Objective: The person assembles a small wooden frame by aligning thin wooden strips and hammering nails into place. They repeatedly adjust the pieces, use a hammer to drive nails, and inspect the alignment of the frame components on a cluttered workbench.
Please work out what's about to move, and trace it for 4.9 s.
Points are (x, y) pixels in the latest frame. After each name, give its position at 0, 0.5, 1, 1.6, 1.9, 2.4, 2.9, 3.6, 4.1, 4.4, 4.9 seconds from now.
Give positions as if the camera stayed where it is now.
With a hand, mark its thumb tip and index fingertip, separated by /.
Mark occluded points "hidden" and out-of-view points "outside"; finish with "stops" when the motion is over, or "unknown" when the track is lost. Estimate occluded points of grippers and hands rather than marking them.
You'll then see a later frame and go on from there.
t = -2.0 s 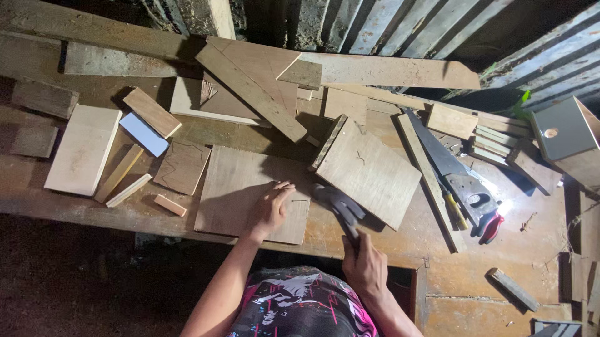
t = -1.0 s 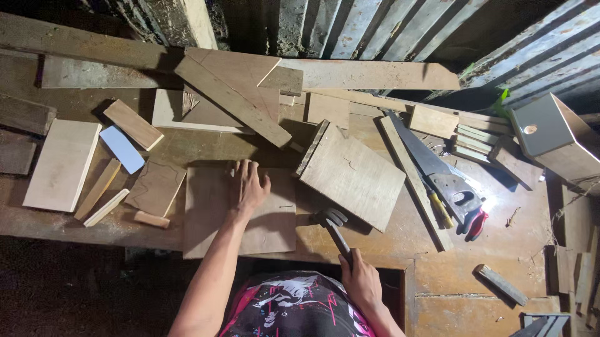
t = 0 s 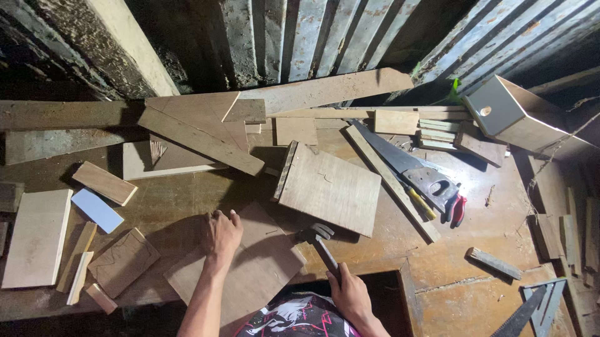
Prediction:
claw hammer with dark handle: (331, 263) (330, 263) (331, 264) (330, 264) (331, 267) (335, 267) (359, 286) (290, 245) (244, 235) (254, 238) (267, 235)
square plywood panel: (236, 267) (235, 266) (236, 264) (243, 256) (247, 253) (241, 250) (225, 250) (228, 256) (232, 258) (229, 256) (235, 255)
left hand: (234, 210)/(235, 223) (230, 212)/(223, 217) (231, 214)/(224, 221) (229, 209)/(228, 226) (227, 211)/(227, 227) (230, 204)/(232, 226) (241, 196)/(238, 206) (240, 201)/(235, 213) (241, 198)/(236, 210) stops
right hand: (329, 274)/(337, 274) (330, 274)/(337, 272) (330, 277)/(339, 276) (329, 279)/(338, 269) (329, 279)/(339, 270) (332, 281)/(341, 267) (370, 294)/(340, 275) (289, 253)/(290, 238) (212, 257)/(224, 241) (230, 256)/(237, 244) (252, 250)/(257, 242)

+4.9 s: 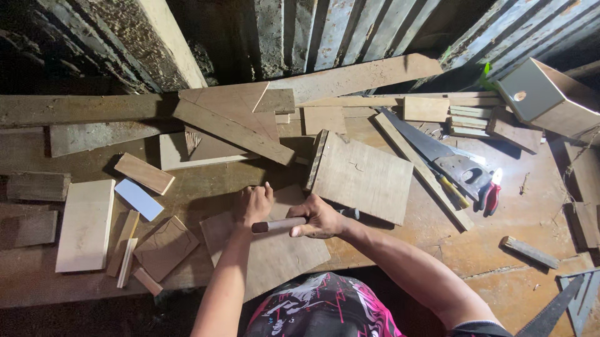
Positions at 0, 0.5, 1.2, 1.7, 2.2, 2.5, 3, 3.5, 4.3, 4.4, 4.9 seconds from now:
claw hammer with dark handle: (302, 221) (364, 213) (409, 212) (408, 232) (409, 227) stops
square plywood panel: (265, 242) (259, 242) (265, 225) (277, 224) (273, 221) (252, 229) (270, 209) (268, 192) (271, 197) (277, 198) (287, 196)
plywood panel with attached wooden strips: (361, 178) (361, 178) (361, 178) (361, 178) (362, 178) (363, 175) (369, 177) (372, 174) (369, 166) (368, 167) (376, 166)
left hand: (268, 184)/(262, 197) (266, 181)/(259, 195) (265, 160)/(271, 174) (264, 156)/(263, 173) (249, 158)/(255, 165) (230, 164)/(237, 171) (265, 150)/(254, 167) (280, 136)/(269, 149) (274, 142)/(269, 155) (276, 140)/(270, 154) (245, 191)/(229, 199)
right hand: (292, 234)/(294, 227) (377, 212)/(354, 213) (446, 193)/(427, 197) (433, 216)/(427, 231) (332, 215)/(334, 179) (349, 207)/(333, 186) (358, 214)/(343, 196) (361, 215)/(346, 199) (340, 198)/(339, 198) (334, 198)/(333, 200) (342, 197)/(337, 199)

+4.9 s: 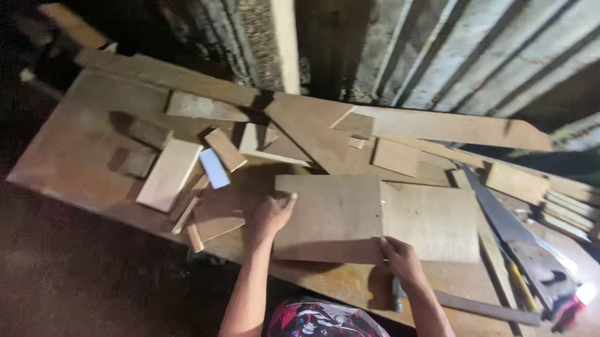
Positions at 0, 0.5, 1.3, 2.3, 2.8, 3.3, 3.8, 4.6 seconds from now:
claw hammer with dark handle: (459, 304) (459, 304) (459, 304) (443, 305) (444, 315) (434, 249) (442, 239) (439, 239)
square plywood panel: (328, 218) (335, 212) (304, 214) (306, 218) (299, 214) (304, 212) stops
plywood panel with attached wooden strips: (429, 222) (430, 217) (411, 232) (419, 226) stops
left hand: (292, 199)/(277, 201) (298, 199)/(290, 200) (279, 194)/(261, 192) (278, 200)/(267, 196) (272, 198)/(259, 196) (275, 196)/(263, 194) (280, 191)/(275, 189) (277, 195)/(273, 195)
right hand: (382, 240)/(377, 240) (389, 236)/(398, 239) (362, 237)/(364, 212) (423, 314)/(420, 279) (433, 311)/(441, 305) (433, 262)/(435, 258) (437, 251)/(438, 252) (433, 252)/(435, 254)

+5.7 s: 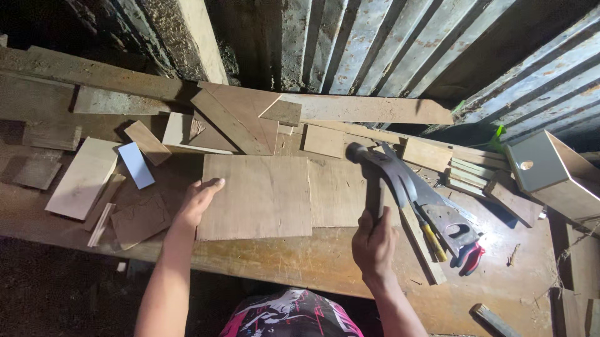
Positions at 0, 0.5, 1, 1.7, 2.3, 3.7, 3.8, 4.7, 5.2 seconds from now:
claw hammer with dark handle: (377, 201) (345, 206) (327, 221) (388, 293) (389, 288) stops
square plywood panel: (256, 197) (255, 198) (257, 197) (255, 200) (261, 203) (254, 179) (254, 180) (272, 219) (263, 199)
plywood panel with attached wooden strips: (347, 194) (347, 194) (347, 194) (347, 194) (362, 204) (397, 211) (401, 210) (375, 197) (376, 204)
left hand: (222, 182)/(219, 183) (221, 184)/(217, 184) (224, 183)/(221, 183) (211, 180)/(213, 182) (212, 183)/(208, 173) (177, 145)/(194, 152) (180, 150)/(195, 155) (220, 209)/(223, 208) (202, 196)/(220, 197)
right hand: (364, 215)/(367, 219) (343, 221)/(348, 225) (327, 234)/(337, 236) (372, 296)/(378, 289) (338, 230)/(332, 209) (376, 219)/(374, 209) (377, 217)/(375, 207) (364, 225)/(353, 211) (368, 200)/(367, 189)

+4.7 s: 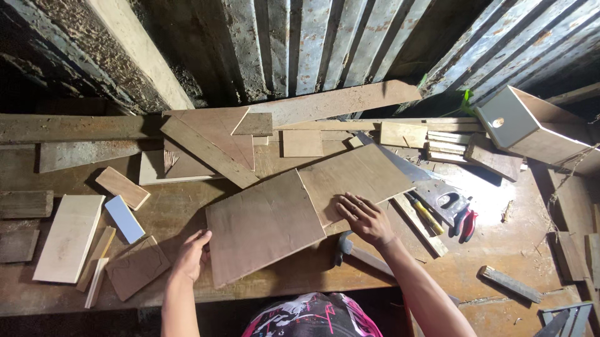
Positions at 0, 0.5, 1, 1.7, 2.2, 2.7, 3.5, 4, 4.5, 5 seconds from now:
claw hammer with dark handle: (382, 268) (382, 268) (382, 268) (382, 268) (384, 272) (340, 272) outside outside outside outside
square plywood panel: (264, 227) (248, 211) (260, 206) (262, 221) (249, 237) (218, 284) outside outside outside outside
plywood panel with attached wooden strips: (354, 185) (356, 193) (359, 192) (355, 193) (339, 194) (288, 212) (188, 273) (176, 256) (186, 264) (190, 267)
flat brown wooden plank: (209, 152) (209, 152) (209, 152) (208, 144) (239, 141) (227, 146) stops
left hand: (209, 232)/(212, 229) (186, 225)/(205, 221) (215, 224)/(217, 224) (224, 229)/(218, 232) (218, 261)/(223, 260) (188, 325)/(196, 321) outside outside outside outside
right hand: (352, 214)/(338, 203) (349, 189)/(346, 180) (334, 164)/(329, 158) (364, 256)/(381, 244) (372, 275)/(381, 269) (344, 273)/(355, 267) outside/(239, 329) (247, 323)/(245, 312) (254, 330)/(241, 315) (264, 327)/(266, 313)

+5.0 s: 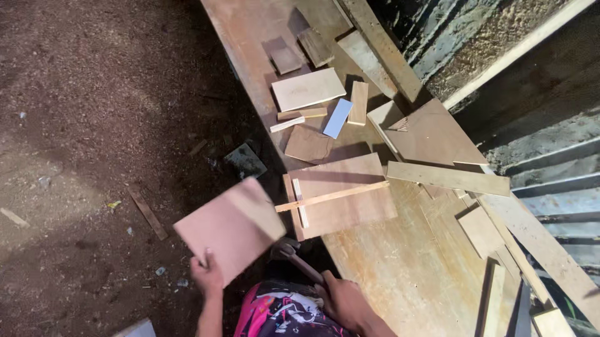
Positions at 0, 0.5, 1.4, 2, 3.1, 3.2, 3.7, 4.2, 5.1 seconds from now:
claw hammer with dark handle: (314, 275) (357, 286) outside outside outside outside outside outside outside
square plywood panel: (230, 230) (204, 163) (448, 280) outside stops
plywood panel with attached wooden strips: (339, 196) (339, 196) (339, 196) (339, 196) (414, 251) (427, 262) (434, 283) (436, 286) (435, 289)
left hand: (210, 248)/(206, 258) (189, 202)/(176, 210) (425, 265)/(421, 256) outside (402, 245)/(398, 247) (422, 259)/(417, 260) (433, 289)/(426, 285) (378, 291)/(394, 285) (376, 298)/(392, 290)
right hand: (318, 287)/(327, 283) (354, 297)/(358, 291) outside outside outside outside outside outside outside

